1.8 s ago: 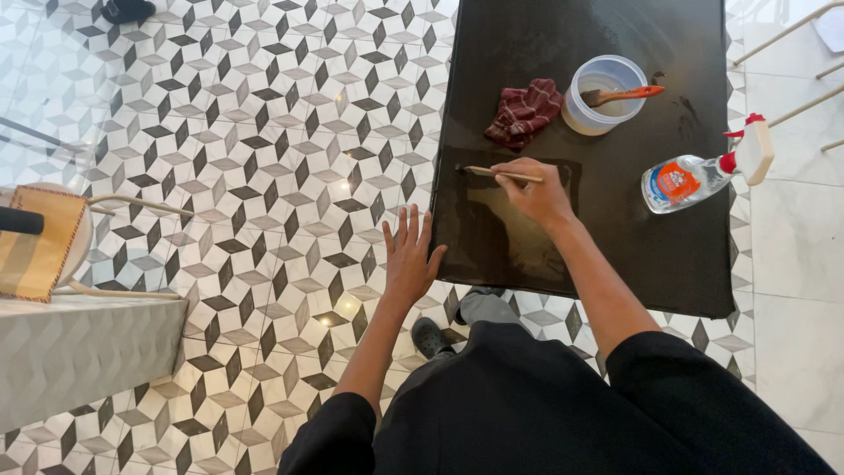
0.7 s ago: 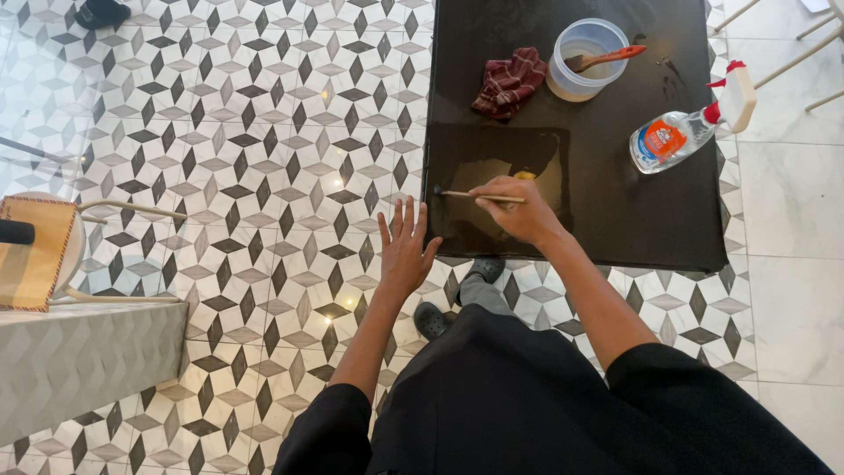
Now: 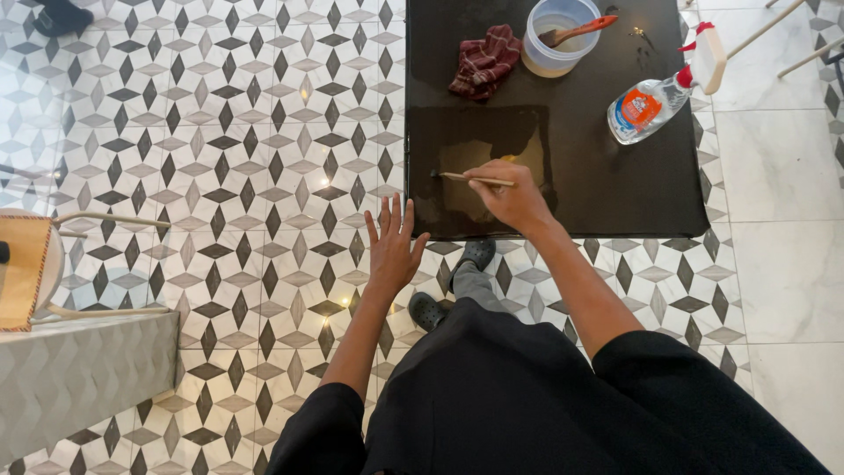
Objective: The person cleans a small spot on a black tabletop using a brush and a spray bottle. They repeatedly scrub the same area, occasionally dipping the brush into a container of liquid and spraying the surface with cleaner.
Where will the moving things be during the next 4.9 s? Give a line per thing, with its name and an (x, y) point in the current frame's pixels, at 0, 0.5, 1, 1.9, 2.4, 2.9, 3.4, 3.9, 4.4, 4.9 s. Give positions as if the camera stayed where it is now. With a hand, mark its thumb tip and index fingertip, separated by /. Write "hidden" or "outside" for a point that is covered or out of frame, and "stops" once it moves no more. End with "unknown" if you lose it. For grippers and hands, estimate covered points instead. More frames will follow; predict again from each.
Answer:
thin wooden-handled brush: (472, 179) (461, 189) (459, 206) (464, 208) (457, 217) (460, 208) (467, 204) (488, 223) (504, 241) (510, 248)
left hand: (426, 235)/(408, 201) (425, 236)/(407, 202) (426, 241)/(409, 205) (431, 247)/(413, 213) (429, 252)/(411, 219) (431, 263)/(410, 232) (435, 278)/(411, 249) (442, 259)/(423, 225) (439, 256)/(429, 219) (437, 254)/(433, 216)
right hand: (472, 184)/(466, 175) (459, 196)/(453, 186) (459, 214)/(452, 203) (462, 216)/(458, 205) (458, 226)/(450, 216) (461, 216)/(455, 206) (467, 211)/(461, 201) (488, 230)/(485, 219) (502, 246)/(503, 235) (507, 252)/(509, 241)

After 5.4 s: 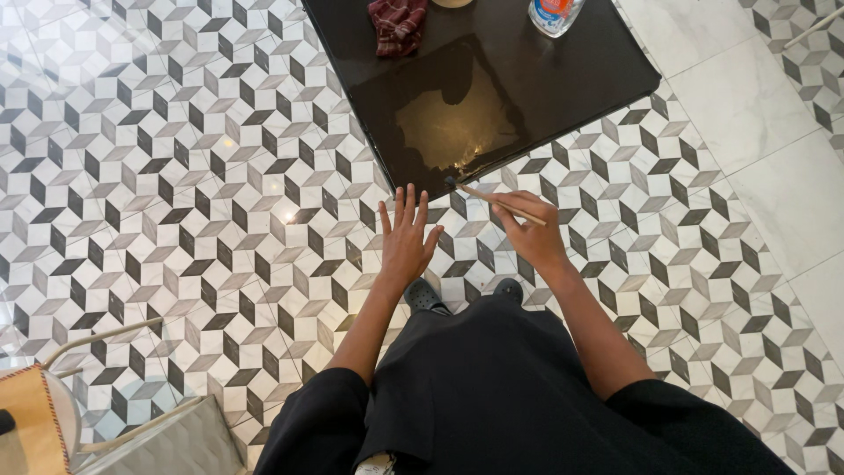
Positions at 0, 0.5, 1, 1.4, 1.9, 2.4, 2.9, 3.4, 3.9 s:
thin wooden-handled brush: (494, 201) (510, 196) (520, 184) (521, 186) (518, 180) (515, 182) (519, 181) (529, 179) (547, 166)
right hand: (495, 208)/(492, 197) (508, 198)/(506, 187) (521, 185)/(519, 174) (523, 188)/(523, 177) (516, 183)/(516, 172) (511, 185)/(510, 174) (519, 185)/(517, 175) (527, 183)/(526, 171) (546, 170)/(544, 160)

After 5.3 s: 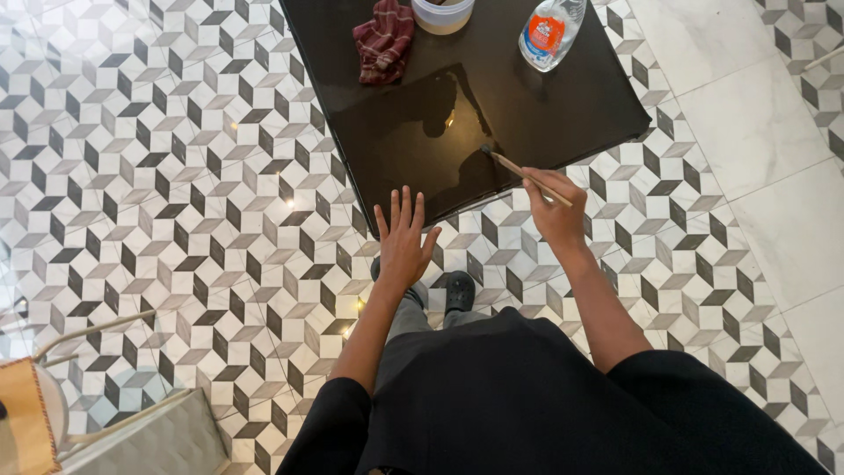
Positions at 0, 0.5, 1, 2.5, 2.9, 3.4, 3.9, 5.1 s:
thin wooden-handled brush: (527, 178) (516, 189) (502, 197) (505, 191) (514, 182) (494, 187) (514, 175) (508, 184)
left hand: (438, 228)/(418, 194) (434, 225)/(419, 187) (429, 225)/(421, 186) (428, 227)/(408, 193) (427, 229)/(407, 195) (423, 228)/(406, 191) (420, 227)/(404, 190) (414, 225)/(392, 191)
right hand: (526, 180)/(525, 167) (514, 193)/(513, 180) (501, 205)/(502, 192) (502, 196)/(500, 184) (513, 187)/(512, 174) (494, 193)/(492, 180) (514, 178)/(512, 166) (507, 188)/(505, 177)

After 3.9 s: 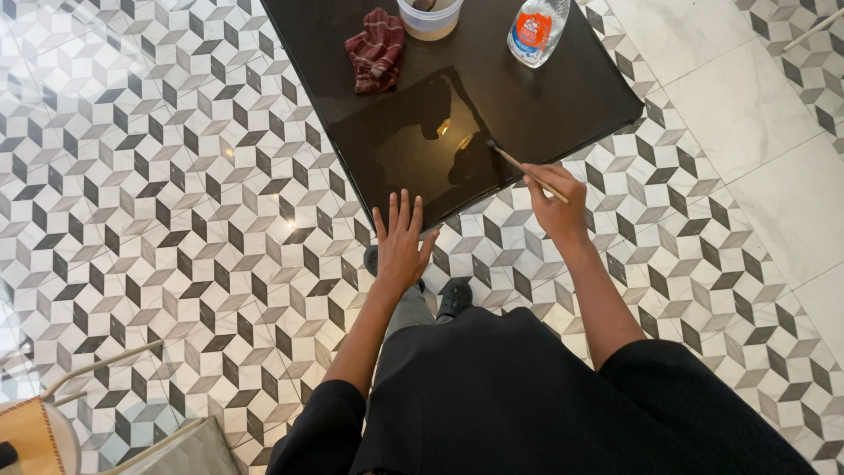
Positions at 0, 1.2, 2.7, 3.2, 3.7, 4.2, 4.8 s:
thin wooden-handled brush: (527, 173) (521, 182) (505, 175) (493, 188) (492, 194) (491, 198) (503, 181)
right hand: (527, 175)/(525, 164) (521, 186)/(518, 175) (504, 179)/(499, 169) (489, 193)/(483, 183) (488, 199)/(482, 190) (490, 202)/(486, 193) (500, 183)/(496, 174)

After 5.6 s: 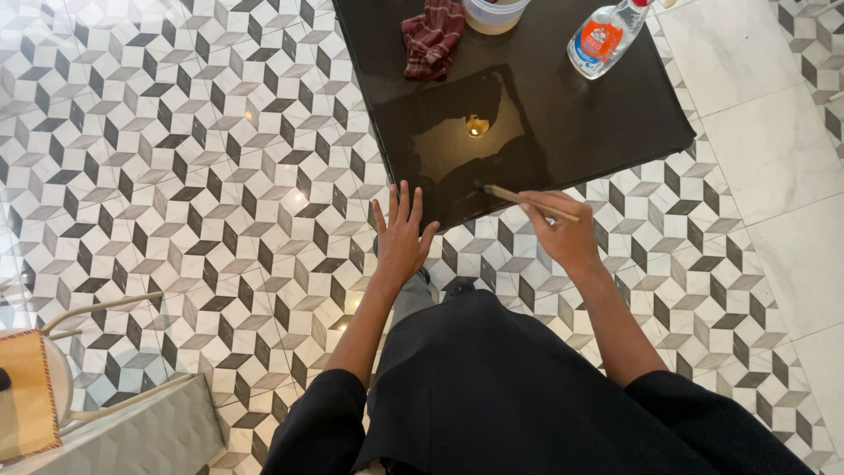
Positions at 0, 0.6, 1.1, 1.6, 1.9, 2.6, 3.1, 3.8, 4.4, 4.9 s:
thin wooden-handled brush: (529, 202) (509, 204) (485, 202) (487, 185) (479, 183) (513, 184) (514, 200) (529, 183) (534, 141) (550, 126)
left hand: (436, 224)/(416, 189) (435, 225)/(414, 190) (438, 224)/(417, 189) (438, 226)/(415, 191) (442, 230)/(420, 197) (456, 208)/(439, 171) (459, 203)/(448, 164) (472, 196)/(457, 158) (471, 188)/(445, 158) (481, 179)/(455, 148)
right hand: (521, 209)/(518, 198) (506, 209)/(503, 197) (486, 208)/(481, 198) (485, 191)/(479, 180) (479, 185)/(475, 173) (510, 186)/(508, 176) (514, 204)/(510, 192) (527, 185)/(523, 175) (532, 145)/(526, 133) (550, 130)/(543, 120)

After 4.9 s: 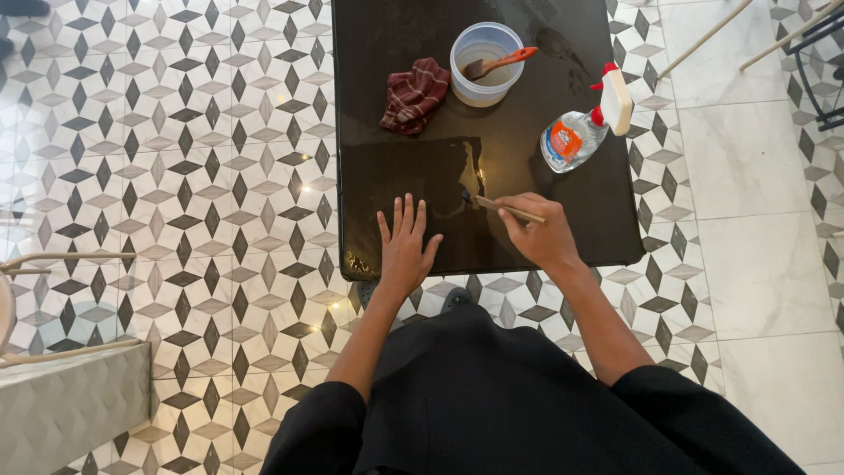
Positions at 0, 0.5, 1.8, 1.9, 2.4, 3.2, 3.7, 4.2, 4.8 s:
thin wooden-handled brush: (504, 208) (475, 211) (393, 269) (392, 272) (406, 269) (443, 220) (452, 222) (460, 228) (507, 259)
clear spray bottle with orange label: (580, 135) (580, 135) (483, 281) (478, 282) (514, 273) (574, 139) (570, 141) (575, 145) (579, 142)
left hand: (439, 236)/(420, 201) (459, 221)/(460, 212) (396, 264)/(393, 254) (394, 266)/(392, 255) (404, 265)/(404, 252) (443, 224)/(445, 214) (453, 226)/(456, 218) (462, 232)/(466, 224) (482, 252)/(487, 239)
right hand: (502, 212)/(499, 201) (490, 228)/(494, 201) (451, 249)/(451, 241) (447, 251)/(449, 244) (489, 239)/(491, 232) (580, 103)/(597, 84) (573, 106)/(590, 88) (573, 131)/(593, 108) (493, 257)/(490, 245)

